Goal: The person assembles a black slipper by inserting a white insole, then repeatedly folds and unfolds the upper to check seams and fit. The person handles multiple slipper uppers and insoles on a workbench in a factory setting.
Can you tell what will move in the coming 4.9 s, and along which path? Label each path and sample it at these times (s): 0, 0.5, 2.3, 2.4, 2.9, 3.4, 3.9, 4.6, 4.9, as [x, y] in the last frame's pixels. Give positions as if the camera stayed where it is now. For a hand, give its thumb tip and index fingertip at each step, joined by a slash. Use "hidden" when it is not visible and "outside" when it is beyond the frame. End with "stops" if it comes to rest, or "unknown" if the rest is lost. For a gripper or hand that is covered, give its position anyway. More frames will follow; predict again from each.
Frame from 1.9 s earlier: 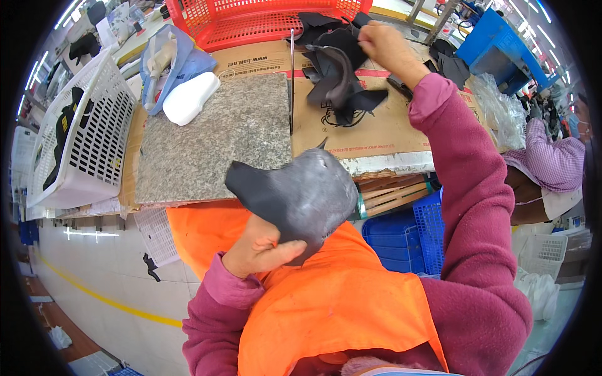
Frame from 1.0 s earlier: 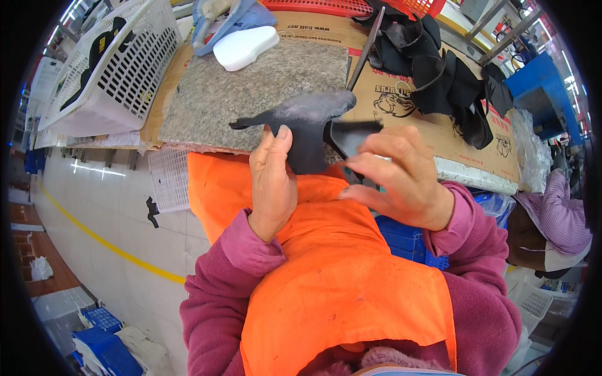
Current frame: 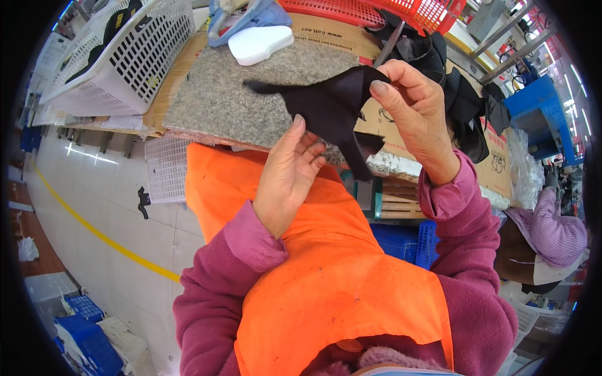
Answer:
black slipper upper with grey lining: [329, 111] [323, 109] [224, 121] [221, 121] [183, 125] [176, 128] [171, 131] [184, 125] [190, 169]
white foam insole: [259, 42] [259, 42] [259, 42] [259, 42] [259, 42] [259, 42] [252, 41] [297, 1] [220, 101]
left hand: [294, 117]/[305, 125] [282, 109]/[302, 99] [154, 150]/[210, 102] [154, 150]/[204, 103] [139, 144]/[170, 106] [147, 155]/[169, 122] [143, 161]/[161, 120] [158, 164]/[179, 110] [166, 169]/[191, 112]
right hand: [372, 88]/[367, 83] [375, 84]/[371, 72] [274, 197]/[253, 182] [268, 193]/[247, 174] [230, 196]/[204, 183] [225, 188]/[200, 187] [252, 58]/[255, 49] outside [257, 43]/[244, 57]

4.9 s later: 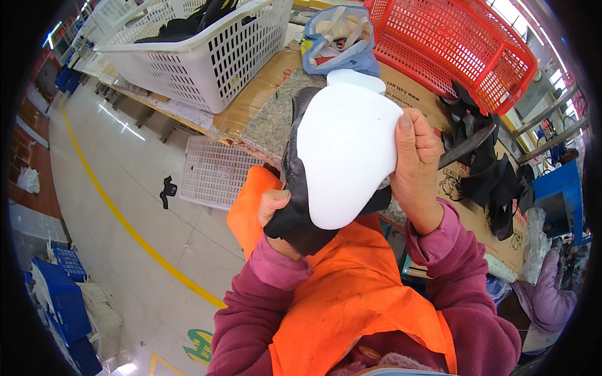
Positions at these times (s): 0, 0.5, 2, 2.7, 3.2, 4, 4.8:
black slipper upper with grey lining: [295, 207] [311, 227] [335, 164] [366, 142] [355, 145] [332, 172] [380, 186]
white foam insole: [345, 150] [352, 166] [339, 295] [355, 226] [354, 232] [350, 242] [373, 263]
left hand: [264, 197]/[311, 149] [296, 210]/[330, 157] [284, 209]/[325, 167] [313, 233]/[343, 176] [304, 236]/[335, 193] [298, 240]/[325, 196] [360, 263]/[370, 232]
right hand: [403, 114]/[382, 118] [408, 135]/[391, 136] [385, 299]/[383, 305] [409, 210]/[409, 200] [396, 210]/[400, 201] [389, 213]/[394, 208] [405, 209]/[383, 176]

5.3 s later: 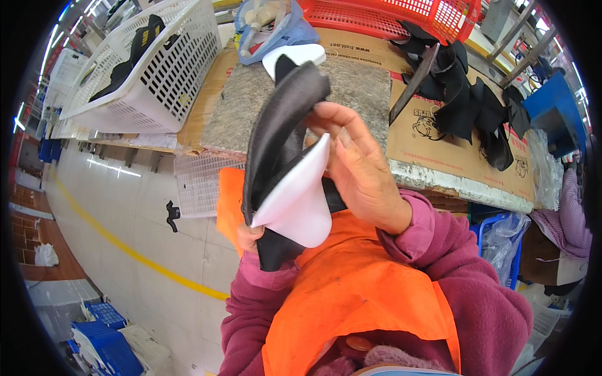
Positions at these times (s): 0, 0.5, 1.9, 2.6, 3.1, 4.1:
black slipper upper with grey lining: [277, 136] [298, 162] [326, 208] [268, 201] [294, 192] [253, 192]
white foam insole: [299, 199] [319, 219] [370, 252] [342, 132] [342, 128] [249, 122]
left hand: [231, 224]/[270, 176] [256, 238]/[276, 179] [312, 265]/[353, 229] [337, 237]/[323, 164] [249, 187]/[296, 132] [181, 175]/[235, 118]
right hand: [343, 130]/[315, 108] [340, 175]/[333, 163] [278, 128]/[271, 131] [345, 46]/[294, 38] [362, 123]/[300, 87] [305, 167]/[271, 148]

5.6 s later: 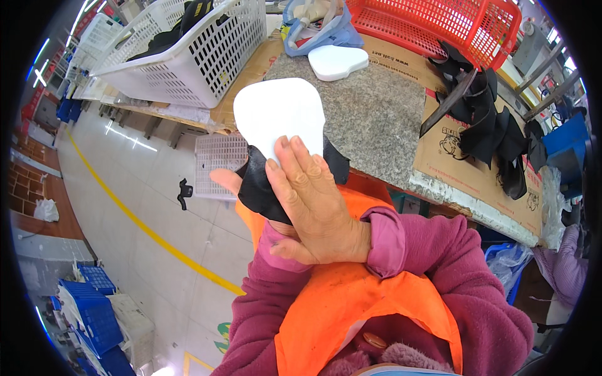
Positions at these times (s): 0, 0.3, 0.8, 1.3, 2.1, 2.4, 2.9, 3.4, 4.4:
black slipper upper with grey lining: [259, 183] [253, 176] [318, 214] [317, 229] [302, 215] [318, 201] [331, 163] [344, 204] [462, 74]
white foam insole: [280, 118] [280, 119] [298, 128] [297, 147] [324, 166] [344, 175] [358, 176] [367, 174] [450, 83]
left hand: [214, 177]/[263, 127] [205, 165]/[253, 120] [250, 133]/[291, 103] [273, 153]/[281, 117] [264, 167]/[304, 141] [309, 182]/[325, 160] [376, 176]/[372, 169] [383, 195]/[376, 161] [443, 103]/[463, 68]
right hand: [271, 248]/[272, 165] [285, 261]/[273, 203] [342, 100]/[329, 108] [330, 112]/[321, 128] [384, 131]/[373, 110] [380, 172]/[375, 150] [386, 186]/[388, 171] [385, 169]/[357, 136] [456, 84]/[464, 39]

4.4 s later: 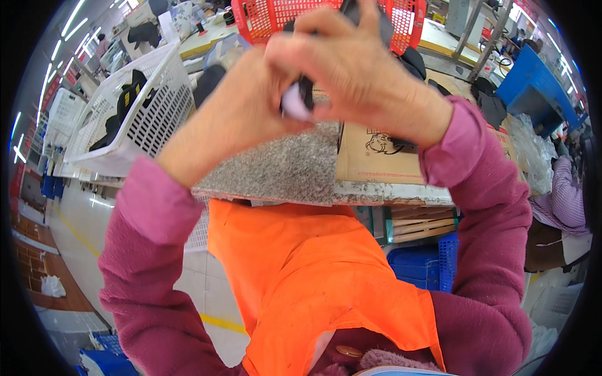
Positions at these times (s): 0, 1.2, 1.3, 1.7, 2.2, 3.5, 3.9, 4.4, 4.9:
black slipper upper with grey lining: [306, 86] [365, 32] [368, 40] [370, 54] [373, 53] [351, 73] [347, 75] stops
white foam insole: [295, 102] [344, 70] [344, 73] [343, 74] [342, 73] [343, 87] stops
left hand: [304, 120]/[312, 77] [334, 79]/[356, 59] [331, 79]/[352, 61] [333, 79]/[349, 62] [334, 76]/[347, 65] [328, 102]/[340, 70] [314, 108]/[334, 67] [323, 108]/[338, 67] [319, 96]/[329, 71]
right hand: [307, 97]/[273, 61] [385, 63]/[370, 43] [397, 64]/[386, 46] [407, 109]/[394, 56] [392, 56]/[395, 57] [363, 75]/[383, 86] stops

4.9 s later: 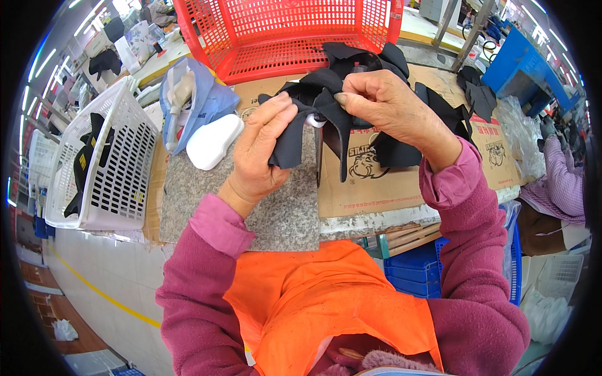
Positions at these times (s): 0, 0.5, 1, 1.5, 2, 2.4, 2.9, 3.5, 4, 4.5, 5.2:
black slipper upper with grey lining: [315, 105] [312, 108] [315, 106] [315, 106] [316, 117] [315, 127] [313, 133] [307, 111] [309, 102] [293, 115] [298, 120]
left hand: [286, 137]/[294, 106] [299, 146]/[304, 132] [298, 140]/[305, 129] [305, 144]/[307, 135] [305, 158]/[309, 151] [293, 122]/[282, 116] [306, 95]/[298, 96] [293, 75]/[279, 76] [300, 55]/[285, 59] [275, 60]/[264, 73] [270, 74]/[267, 88]
right hand: [341, 100]/[362, 113] [339, 101]/[364, 113] [340, 101]/[364, 114] [339, 105]/[363, 115] [342, 126]/[361, 132] [347, 120]/[360, 122] [345, 116]/[360, 118] [347, 99]/[351, 94] [346, 80]/[347, 76] [343, 62]/[335, 72] [328, 152]/[320, 138]

